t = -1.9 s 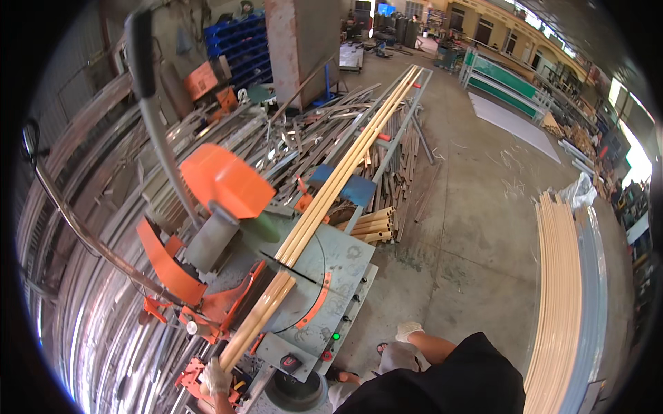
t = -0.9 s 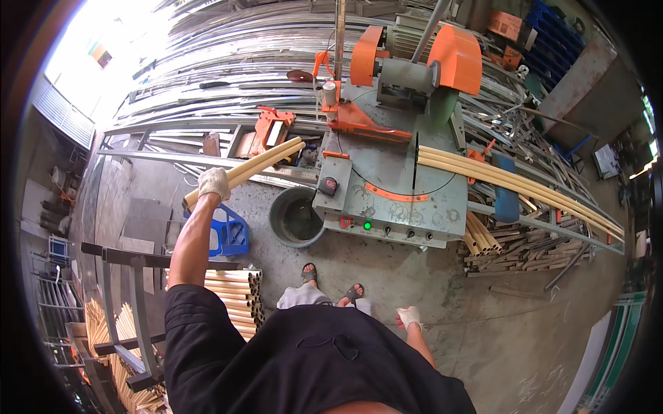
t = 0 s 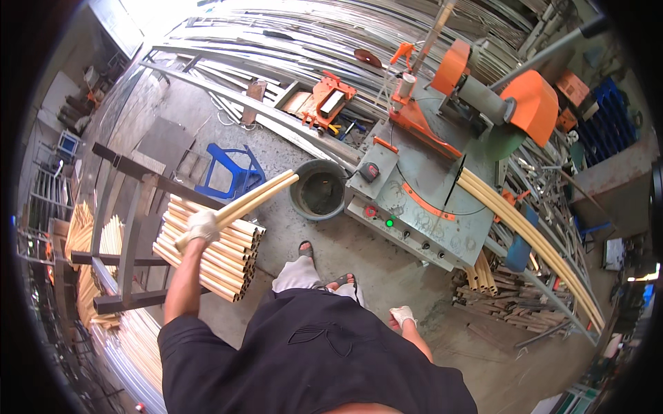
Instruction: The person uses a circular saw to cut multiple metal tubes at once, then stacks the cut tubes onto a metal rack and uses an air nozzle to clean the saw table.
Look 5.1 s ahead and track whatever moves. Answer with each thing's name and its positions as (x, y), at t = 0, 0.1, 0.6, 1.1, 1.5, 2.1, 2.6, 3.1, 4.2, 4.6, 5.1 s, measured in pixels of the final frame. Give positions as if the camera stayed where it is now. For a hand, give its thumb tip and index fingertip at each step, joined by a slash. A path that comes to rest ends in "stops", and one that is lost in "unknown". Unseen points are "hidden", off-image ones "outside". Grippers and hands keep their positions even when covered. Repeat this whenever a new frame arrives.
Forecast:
short beige cut tubes: (240, 209) (263, 211) (255, 251) (203, 288) (211, 272) (208, 272) (201, 273) (205, 271) hidden hidden hidden
orange air nozzle gun: (403, 53) (403, 53) (403, 53) (403, 53) (403, 53) (403, 53) (429, 57) (376, 62) (365, 138) (331, 133) (362, 140)
left hand: (215, 230)/(212, 222) (249, 234)/(244, 225) (240, 284)/(236, 277) (230, 312)/(226, 314) (230, 266)/(230, 277) (225, 270)/(220, 287) (224, 280)/(209, 289) (235, 275)/(216, 282) (240, 308)/(227, 316) (236, 301)/(227, 310) (245, 326)/(238, 329)
right hand: (390, 309)/(391, 312) (396, 300)/(397, 303) (393, 296)/(395, 300) (379, 262)/(382, 265) (352, 221)/(358, 224) (372, 75)/(375, 78) (413, 58)/(413, 63) (371, 74)/(380, 73) (358, 151)/(374, 150) (331, 141)/(345, 151) (353, 138)/(349, 152)

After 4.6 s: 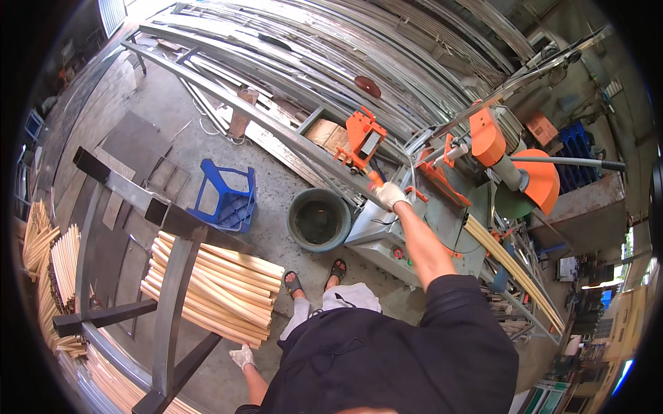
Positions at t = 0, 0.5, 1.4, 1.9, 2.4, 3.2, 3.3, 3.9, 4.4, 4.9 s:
orange air nozzle gun: (375, 179) (392, 186) (389, 182) (395, 181) (372, 170) (364, 142) (362, 142) (348, 143) (353, 138) (355, 136)
brown cardboard piece: (327, 136) (327, 136) (327, 136) (321, 137) (294, 131) (288, 257) (294, 258) (311, 259) (315, 275) (312, 262)
left hand: (245, 342)/(233, 351) (262, 368)/(251, 371) (318, 152)/(317, 157) (313, 143)/(314, 148) (277, 138)/(279, 145) (286, 271)/(290, 278) (293, 274)/(297, 279) (314, 274)/(316, 281) (318, 288)/(319, 293) (314, 279)/(315, 284)
right hand: (370, 186)/(379, 196) (378, 180)/(372, 193) (392, 179)/(380, 191) (396, 181)/(383, 190) (371, 178)/(379, 180) (372, 150)/(371, 137) (369, 150)/(368, 137) (357, 150)/(355, 140) (358, 141)/(361, 130) (362, 140)/(365, 130)

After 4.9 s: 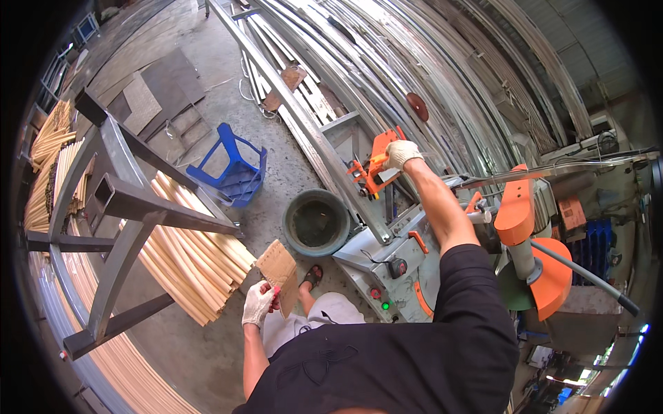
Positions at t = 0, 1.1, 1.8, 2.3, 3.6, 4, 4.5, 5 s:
orange air nozzle gun: (380, 158) (413, 224) (414, 206) (419, 187) (387, 185) (375, 172) (361, 171) (381, 154)
brown cardboard piece: (279, 273) (277, 260) (267, 268) (272, 267) (271, 275) (268, 280) stops
left hand: (278, 288)/(277, 294) (271, 274)/(266, 278) (262, 280)/(258, 285) (268, 280)/(263, 285) (266, 290)/(260, 295) (263, 296)/(259, 300) (264, 297)/(258, 302) (269, 301)/(263, 306)
right hand: (387, 165)/(394, 155) (418, 231)/(429, 223) (408, 206)/(412, 218) (419, 179)/(417, 202) (387, 194)/(402, 192) (377, 177)/(390, 174) (365, 176)/(374, 169) (382, 170)/(389, 162)

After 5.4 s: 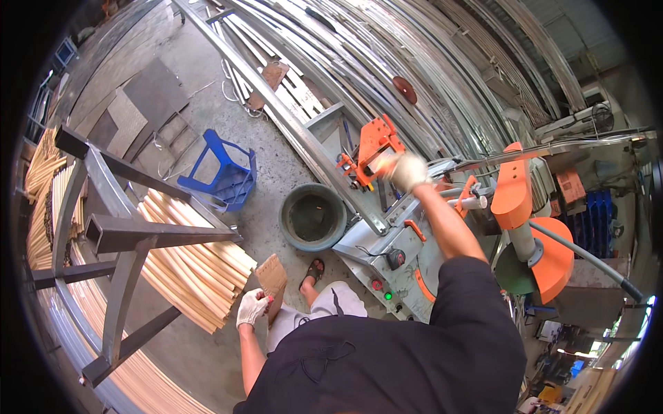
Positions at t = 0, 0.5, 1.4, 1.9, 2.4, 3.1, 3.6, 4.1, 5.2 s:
orange air nozzle gun: (383, 164) (378, 167) (414, 213) (409, 208) (378, 190) (397, 230) (391, 218) (417, 191) (463, 147)
brown cardboard piece: (271, 280) (267, 268) (260, 267) (266, 268) (259, 260) (300, 128) (329, 145) (331, 151) hidden
left hand: (270, 297)/(267, 302) (266, 287)/(261, 292) (257, 288)/(247, 290) (264, 289)/(254, 290) (263, 280)/(254, 284) (289, 133)/(283, 123) (323, 146)/(324, 148) (325, 159)/(318, 159) (446, 145)/(455, 140)
right hand: (382, 169)/(393, 161) (371, 186)/(384, 181) (401, 234)/(415, 222) (408, 215)/(420, 209) (379, 192)/(391, 190) (387, 241)/(401, 223) (389, 231)/(403, 214) (407, 198)/(421, 196) (396, 201)/(415, 201)

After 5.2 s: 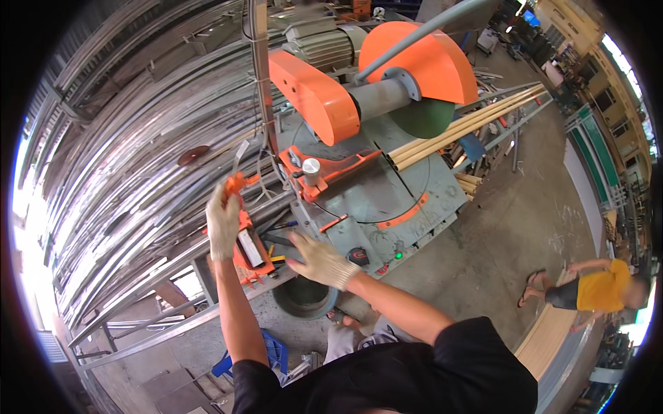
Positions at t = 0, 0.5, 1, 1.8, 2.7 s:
bundle of long beige tubes: (466, 124) (466, 124) (466, 124) (449, 133) (380, 169)
orange air nozzle gun: (235, 184) (250, 137) stops
left hand: (234, 195)/(231, 176) (241, 139)/(245, 131) (344, 238)/(340, 235) (381, 184)/(382, 167) (306, 223)/(299, 198)
right hand: (291, 263)/(296, 235) (439, 342)/(445, 339) (424, 347)/(425, 347) (468, 305)/(467, 307) (438, 294)/(438, 293)

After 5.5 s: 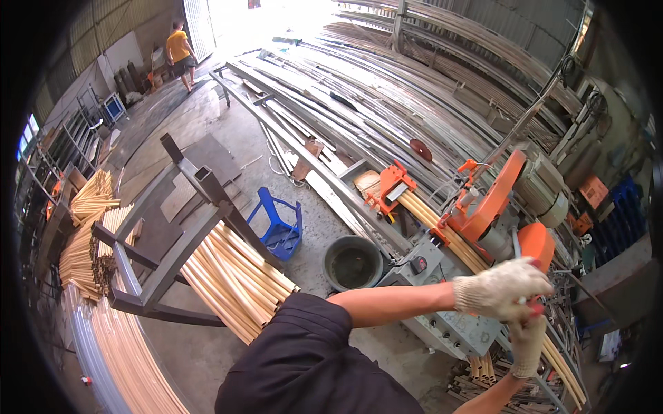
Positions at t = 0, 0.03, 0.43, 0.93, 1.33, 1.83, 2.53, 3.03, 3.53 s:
orange circular saw head with lever: (518, 244) (524, 246) (514, 254) (515, 257) (513, 256) (512, 256) (510, 259) (509, 259) (514, 262)
left hand: (531, 314)/(546, 294) (542, 325)/(557, 306) (516, 359)/(518, 348) (507, 339)/(502, 321) (509, 355)/(507, 348) (506, 357)/(504, 352) (500, 363)/(495, 357) (491, 364)/(488, 360) (482, 370)/(482, 369)
right hand: (517, 317)/(516, 318) (515, 320)/(516, 319) (498, 331)/(499, 328) (497, 329)/(500, 324) (492, 328)/(497, 322) (490, 329)/(497, 322) (481, 334)/(492, 325) (473, 338)/(486, 328) (469, 344)/(485, 334)

